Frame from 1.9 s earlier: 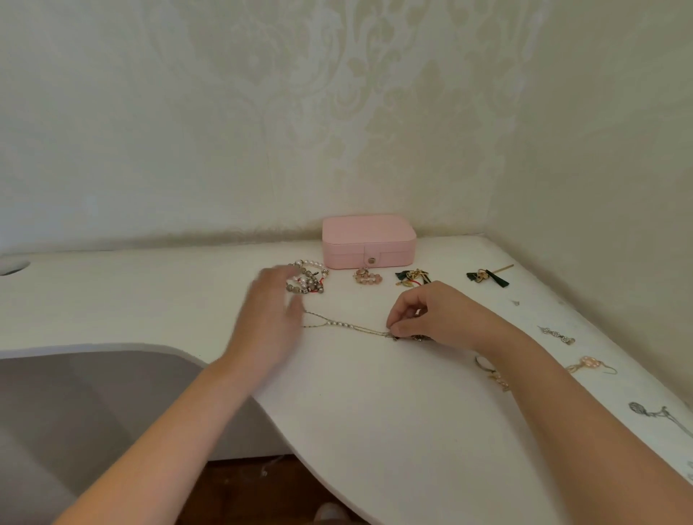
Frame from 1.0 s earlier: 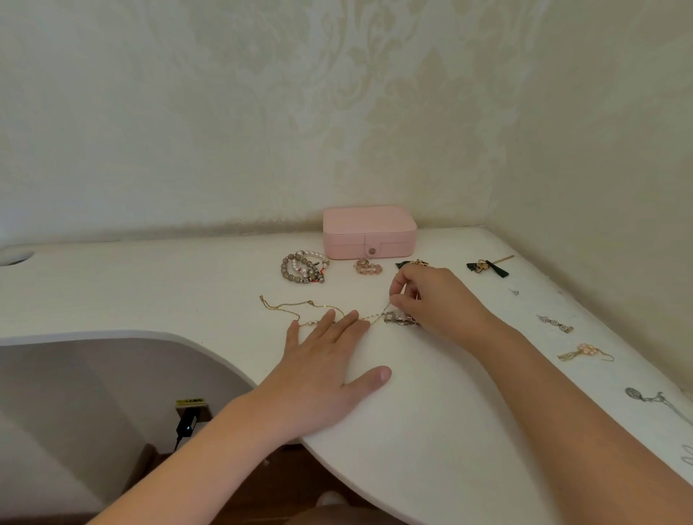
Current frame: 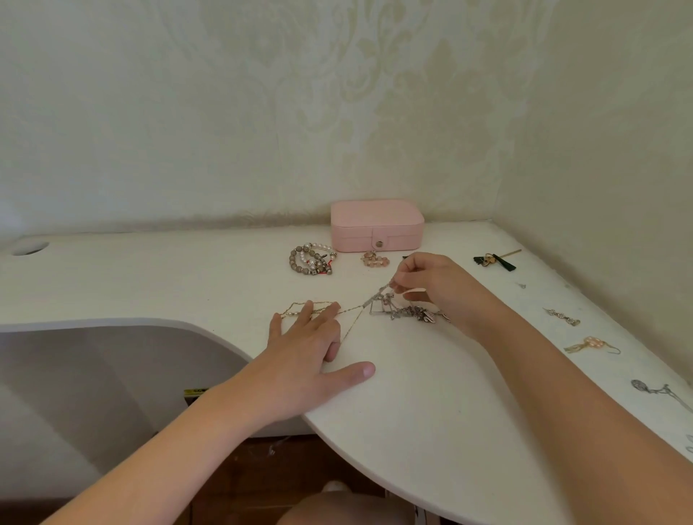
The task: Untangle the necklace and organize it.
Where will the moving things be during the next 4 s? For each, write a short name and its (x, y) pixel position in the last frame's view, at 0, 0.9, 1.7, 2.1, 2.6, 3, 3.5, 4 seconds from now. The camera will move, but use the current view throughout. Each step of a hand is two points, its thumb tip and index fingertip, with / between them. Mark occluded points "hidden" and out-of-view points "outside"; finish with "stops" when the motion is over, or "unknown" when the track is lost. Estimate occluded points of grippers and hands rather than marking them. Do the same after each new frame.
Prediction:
gold beaded necklace: (314, 307) (281, 294) (237, 296) (179, 295) (164, 288) (209, 275) (248, 274) (248, 274)
thin necklace with small rose-gold charm: (379, 294) (400, 279) (394, 280) (427, 286) (407, 284) (401, 288) (402, 280) (436, 283)
tangled silver chains with oval pendant: (408, 312) (444, 310) (425, 316) stops
left hand: (370, 366)/(326, 363) (260, 298)/(249, 321) (207, 304)/(218, 272) (176, 299)/(196, 266) (176, 274)/(178, 257) (275, 295)/(233, 263) (270, 253)/(248, 242) (402, 260)/(404, 267)
right hand: (393, 279)/(397, 281) (429, 252)/(428, 258) (438, 253)/(439, 260) (452, 251)/(455, 258) (407, 264)/(412, 270) (399, 265)/(404, 271) (408, 248)/(413, 255) (431, 212)/(427, 245)

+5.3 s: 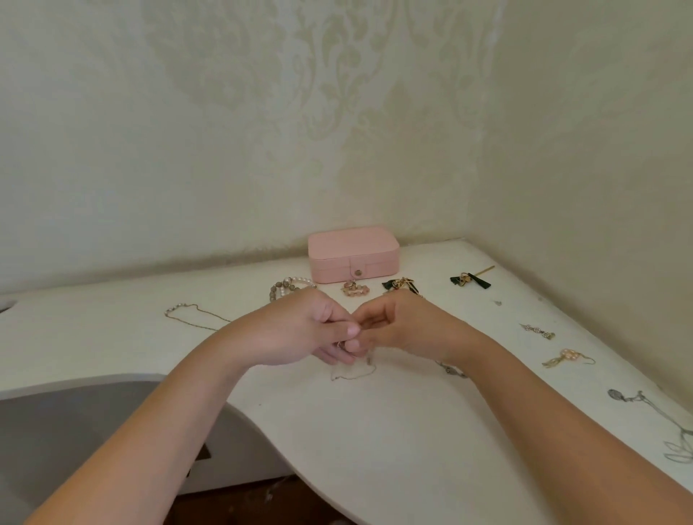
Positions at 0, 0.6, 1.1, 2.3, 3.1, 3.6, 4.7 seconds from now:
thin necklace with small rose-gold charm: (353, 366) (327, 267) (310, 307) (287, 340) stops
tangled silver chains with oval pendant: (453, 370) (453, 370) (453, 370) (411, 345) (411, 339) (433, 303) (385, 271)
left hand: (357, 326)/(364, 347) (269, 224)/(270, 239) (263, 267)/(240, 302) (298, 311)/(290, 287) (396, 308)/(392, 325) (300, 215)/(277, 234) (208, 233)/(255, 227)
right hand: (345, 345)/(339, 337) (381, 275)/(367, 292) (344, 316)/(347, 324) (383, 335)/(383, 332) (378, 282)/(383, 293) (428, 252)/(418, 255) (433, 263)/(439, 271)

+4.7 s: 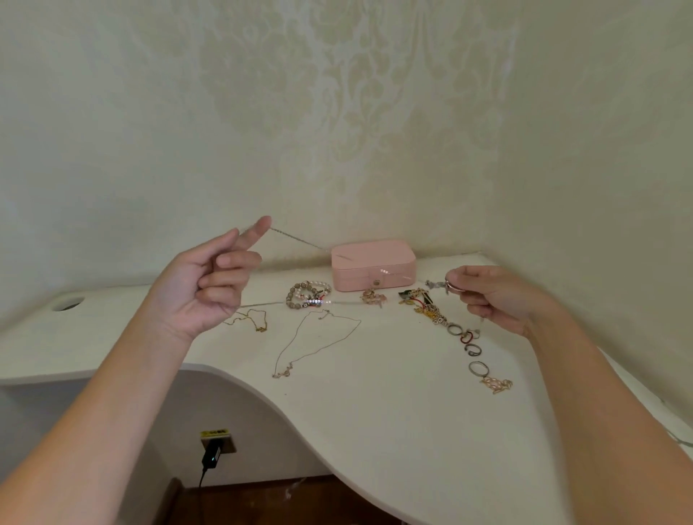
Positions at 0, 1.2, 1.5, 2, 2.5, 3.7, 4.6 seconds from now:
tangled silver chains with oval pendant: (395, 281) (409, 336) (417, 264) (463, 305) (466, 399) (436, 384) (457, 394)
left hand: (247, 245)/(286, 242) (353, 157)/(308, 169) (280, 184)/(238, 212) (272, 255)/(295, 260) (339, 331)/(353, 326) (398, 417)/(420, 386) (429, 417)/(428, 363)
right hand: (443, 276)/(448, 283) (423, 257)/(418, 269) (483, 238)/(473, 246) (549, 257)/(526, 276) (520, 361)/(516, 402) (428, 326)/(416, 331) (501, 437)/(510, 433)

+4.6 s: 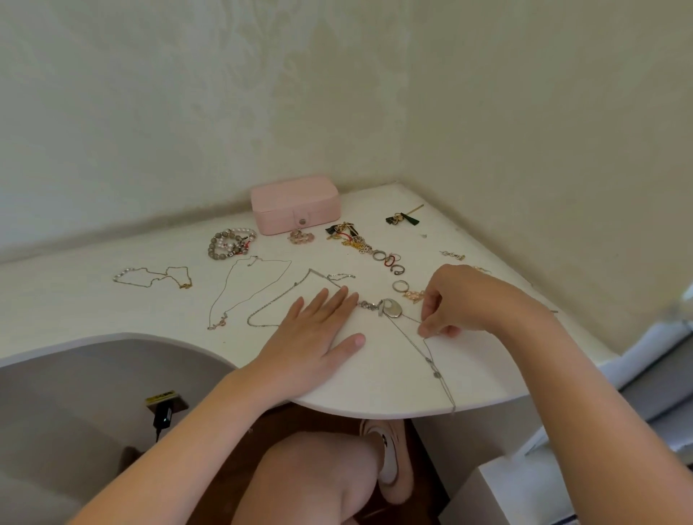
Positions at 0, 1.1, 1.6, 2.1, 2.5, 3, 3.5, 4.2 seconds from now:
tangled silver chains with oval pendant: (384, 310) (398, 310) (399, 318) (388, 309) (384, 310) (379, 304) (372, 301) (365, 296)
left hand: (362, 334)/(358, 289) (416, 312)/(406, 305) (415, 320)/(409, 316) (405, 319)/(384, 297) (391, 313)/(390, 290) (357, 289)/(370, 287) (356, 283)/(362, 286) (347, 278)/(356, 281)
right hand: (420, 336)/(427, 332) (436, 315)/(429, 318) (426, 287)/(421, 303) (417, 269)/(424, 281) (392, 260)/(394, 278) (385, 253)/(393, 267) (367, 262)/(367, 263) (349, 274)/(348, 273)

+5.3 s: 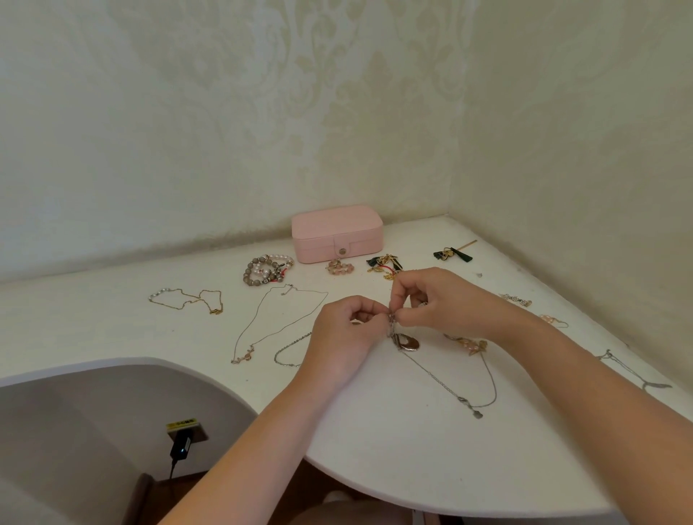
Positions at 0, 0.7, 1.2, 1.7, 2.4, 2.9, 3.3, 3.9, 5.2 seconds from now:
tangled silver chains with oval pendant: (404, 341) (402, 339) (404, 337) (404, 340) (392, 332) (382, 325) (391, 314) (414, 308) (394, 299)
left hand: (388, 317)/(394, 316) (394, 311)/(389, 314) (394, 317)/(392, 318) (393, 325)/(396, 328) (382, 307)/(383, 316) (376, 302)/(379, 308) (373, 301)/(379, 304) (400, 303)/(403, 298) (380, 292)/(388, 301)
right hand: (394, 317)/(395, 315) (390, 322)/(386, 315) (392, 306)/(394, 307) (402, 313)/(399, 311) (392, 288)/(393, 308) (394, 286)/(395, 294) (402, 271)/(397, 286) (411, 271)/(399, 285) (404, 290)/(385, 266)

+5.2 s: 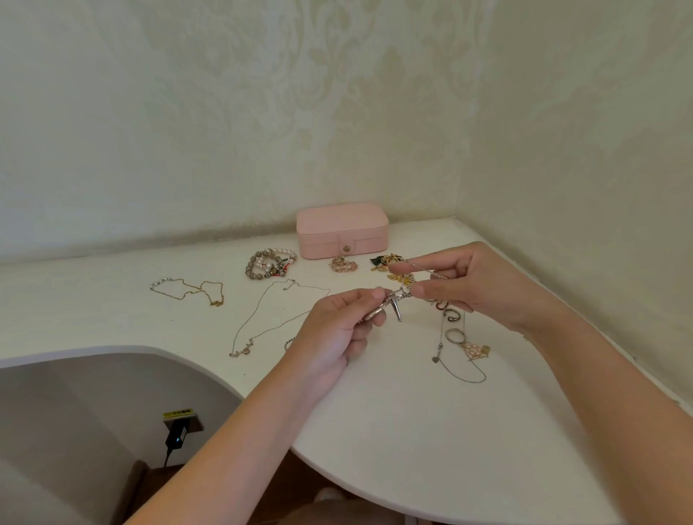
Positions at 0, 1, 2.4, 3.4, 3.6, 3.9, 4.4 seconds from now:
tangled silver chains with oval pendant: (397, 300) (397, 282) (378, 291) (374, 282) (374, 280) (375, 273) (398, 275)
left hand: (383, 292)/(391, 301) (383, 304)/(337, 306) (386, 289)/(391, 272) (371, 277)/(382, 266) (370, 277)/(380, 265) (367, 275)/(369, 265) (381, 284)/(389, 276)
right hand: (408, 291)/(390, 266) (396, 288)/(391, 238) (379, 279)/(371, 235) (361, 314)/(353, 238) (358, 305)/(354, 231) (373, 282)/(362, 223) (403, 263)/(369, 226)

